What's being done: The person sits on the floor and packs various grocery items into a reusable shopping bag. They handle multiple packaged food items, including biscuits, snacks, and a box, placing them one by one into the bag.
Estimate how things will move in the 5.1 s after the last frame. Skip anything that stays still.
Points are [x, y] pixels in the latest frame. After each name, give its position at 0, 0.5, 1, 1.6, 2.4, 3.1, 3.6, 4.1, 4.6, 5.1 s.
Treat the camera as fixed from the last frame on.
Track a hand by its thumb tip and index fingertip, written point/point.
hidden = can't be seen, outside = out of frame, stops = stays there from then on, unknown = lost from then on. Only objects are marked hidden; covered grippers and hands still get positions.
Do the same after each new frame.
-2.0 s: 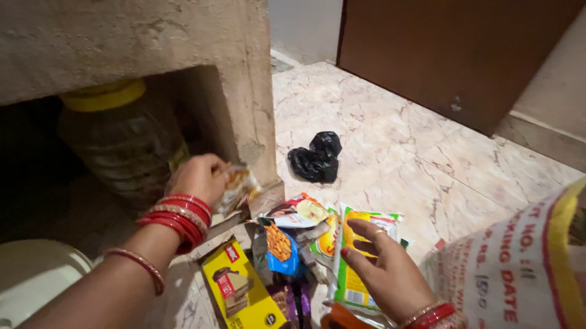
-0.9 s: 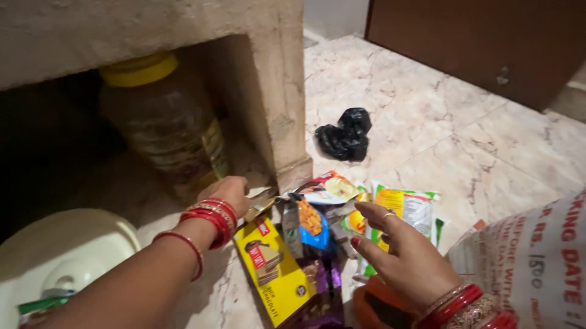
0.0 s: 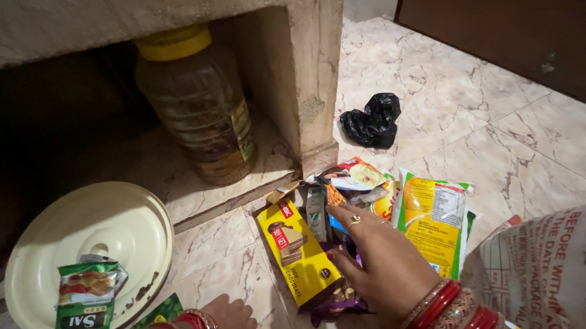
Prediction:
yellow Sai spice packet: hidden [235, 300] [370, 210] [459, 195] [435, 193] stops
long green Sevian packet: [163, 313] [163, 313] [163, 313] [163, 313] [163, 313] [180, 319] [241, 274] [396, 229] [456, 183] [409, 207]
left hand: outside/[242, 328] [233, 284]/[232, 269] [344, 175]/[341, 166] [330, 153]/[330, 147] [193, 308]/[194, 290] [183, 310]/[186, 292] [262, 248]/[259, 236] [337, 146]/[338, 133] [380, 218]/[373, 200] [363, 233]/[354, 212]
right hand: [333, 252]/[333, 202] [328, 254]/[331, 210] [361, 212]/[354, 187] [459, 198]/[460, 196] [333, 253]/[339, 216] [310, 258]/[308, 219] [302, 270]/[307, 225] [318, 249]/[311, 217] [444, 166]/[416, 166] [450, 188]/[437, 191]

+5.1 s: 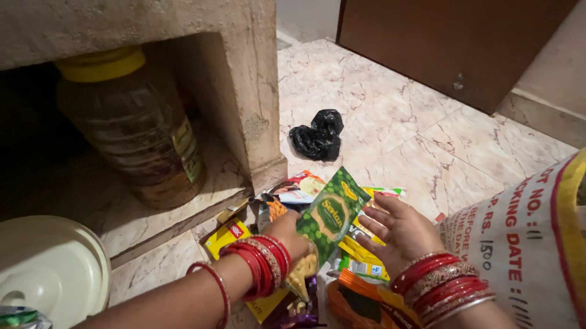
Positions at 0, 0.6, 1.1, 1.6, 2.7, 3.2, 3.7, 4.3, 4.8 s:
long green Sevian packet: [325, 224] [269, 299] stops
red and white chilli powder packet: [193, 311] [193, 311] [204, 304] [205, 313] [285, 222] [312, 227] [300, 216] [304, 233] [304, 233]
left hand: [312, 248]/[304, 227] [246, 194]/[248, 188] [208, 312]/[194, 287] [196, 325]/[187, 310] [290, 216]/[291, 207] [305, 227]/[310, 218] [303, 208]/[296, 198] [265, 206]/[264, 199] [148, 241]/[140, 243]
right hand: [383, 197]/[375, 200] [338, 211]/[334, 210] [291, 249]/[291, 228] [289, 250]/[291, 234] [316, 212]/[323, 213] [338, 211]/[340, 208] [369, 188]/[365, 191] [317, 212]/[315, 203] [259, 280]/[257, 244]

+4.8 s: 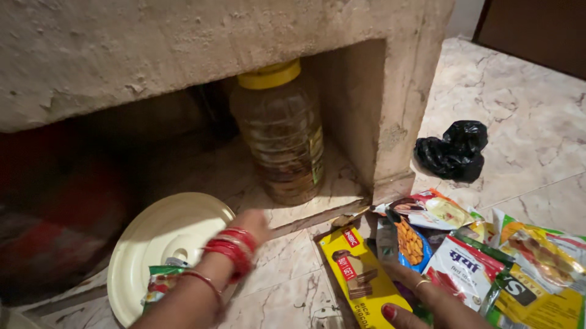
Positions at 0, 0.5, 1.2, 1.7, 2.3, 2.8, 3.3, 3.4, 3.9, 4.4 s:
green Sai spice packet: [165, 285] [174, 305] [279, 246] [438, 250] [490, 277] stops
round cream plastic lid: [172, 258] [172, 258] [172, 258] [172, 258] [172, 258] [170, 259] [219, 276] [232, 282] [278, 295] [278, 295]
small clear pouch of whole spices: [179, 263] [179, 263] [179, 263] [179, 263] [179, 263] [179, 263] [179, 263] [179, 263] [179, 263] [265, 325]
left hand: [269, 232]/[261, 232] [173, 275]/[163, 268] [259, 213]/[257, 218] [387, 212]/[391, 202] [314, 205]/[315, 198] [236, 257]/[229, 253] [286, 273]/[272, 262] [304, 277]/[285, 262] [292, 255]/[287, 252] [255, 301]/[255, 292]
right hand: [383, 306]/[378, 264] [382, 317]/[378, 277] [403, 296]/[394, 249] [461, 270]/[450, 264] [496, 258]/[524, 224] [413, 281]/[423, 231] [415, 291]/[426, 238] [415, 292]/[428, 242] [406, 306]/[420, 254] [401, 307]/[407, 255]

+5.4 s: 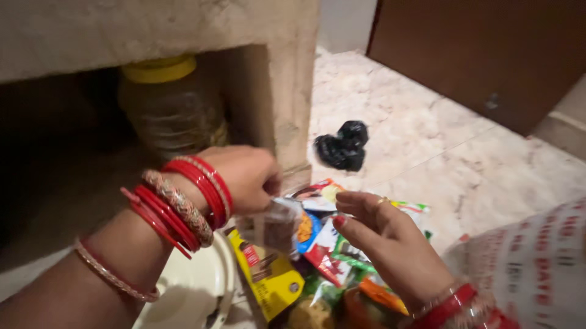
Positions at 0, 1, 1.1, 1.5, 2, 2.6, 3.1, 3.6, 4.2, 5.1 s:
small clear pouch of whole spices: [273, 225] [508, 192] [509, 192] [487, 173] [526, 206] [533, 212] [465, 220] [357, 224] [254, 261] [257, 250]
dark whole spice pieces: [212, 316] [212, 316] [212, 316] [212, 316] [212, 316] [212, 316] [212, 316] [212, 316] [212, 316] [232, 321]
left hand: [269, 207]/[265, 199] [425, 165]/[407, 172] [417, 176]/[404, 177] [403, 160]/[402, 157] [432, 173]/[436, 172] [439, 190]/[442, 182] [404, 194]/[412, 187] [297, 174]/[292, 168] outside/[212, 309] [231, 320]/[236, 308]
right hand: [342, 223]/[336, 198] [454, 208]/[443, 197] [455, 207]/[442, 194] [440, 205]/[436, 196] [449, 191]/[438, 189] [455, 186]/[446, 188] [437, 189]/[427, 190] [372, 201]/[365, 198] [297, 244]/[291, 245] [294, 241]/[289, 240]

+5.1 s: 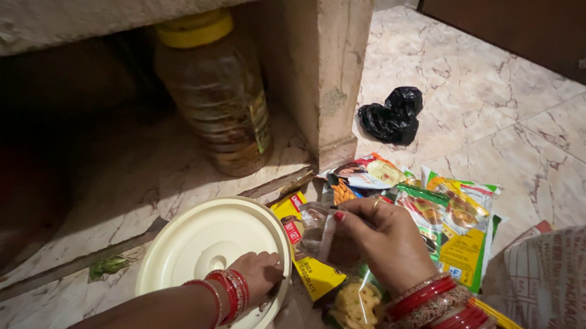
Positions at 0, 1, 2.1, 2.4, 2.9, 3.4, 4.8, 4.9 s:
small clear pouch of whole spices: [328, 236] [333, 240] [340, 236] [343, 232] [345, 231] [347, 232] [342, 223] [340, 223]
dark whole spice pieces: [273, 291] [270, 255] [339, 193] [339, 194] hidden hidden [272, 285] [272, 285]
left hand: [268, 285]/[273, 274] [275, 256]/[272, 257] [339, 201]/[341, 188] [339, 202]/[339, 190] [348, 194]/[342, 183] [334, 209]/[337, 200] [310, 167]/[302, 162] [285, 202]/[285, 202]
right hand: [343, 217]/[336, 215] [347, 221]/[340, 220] [358, 206]/[351, 208] [360, 202]/[354, 204] [361, 199]/[355, 201] [361, 201]/[355, 200] [363, 204]/[356, 200] [363, 208]/[357, 203]

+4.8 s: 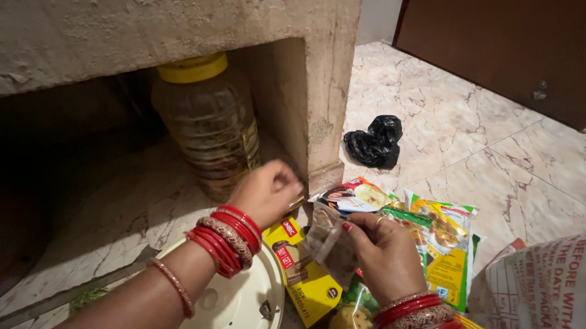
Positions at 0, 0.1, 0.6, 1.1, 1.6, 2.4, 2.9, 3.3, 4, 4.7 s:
small clear pouch of whole spices: [331, 245] [330, 245] [324, 248] [322, 249] [321, 252] [334, 252] [333, 253] [328, 248] [325, 248] [323, 250]
dark whole spice pieces: [266, 311] [266, 311] [270, 308] [274, 313] [271, 307] [330, 217] hidden hidden hidden hidden
left hand: [299, 192]/[291, 189] [277, 227]/[276, 227] [256, 324]/[266, 312] [266, 326]/[269, 317] [266, 309]/[271, 310] [329, 222]/[324, 216] [324, 223]/[319, 219] [272, 279]/[273, 267] [263, 319]/[269, 307] [268, 318]/[266, 315]
right hand: [350, 226]/[343, 223] [350, 230]/[344, 226] [340, 233]/[334, 232] [339, 235]/[331, 233] [340, 237]/[332, 235] [345, 230]/[337, 227] [345, 230]/[338, 227] [344, 233]/[338, 230] [341, 234]/[334, 232] [339, 235]/[332, 234]

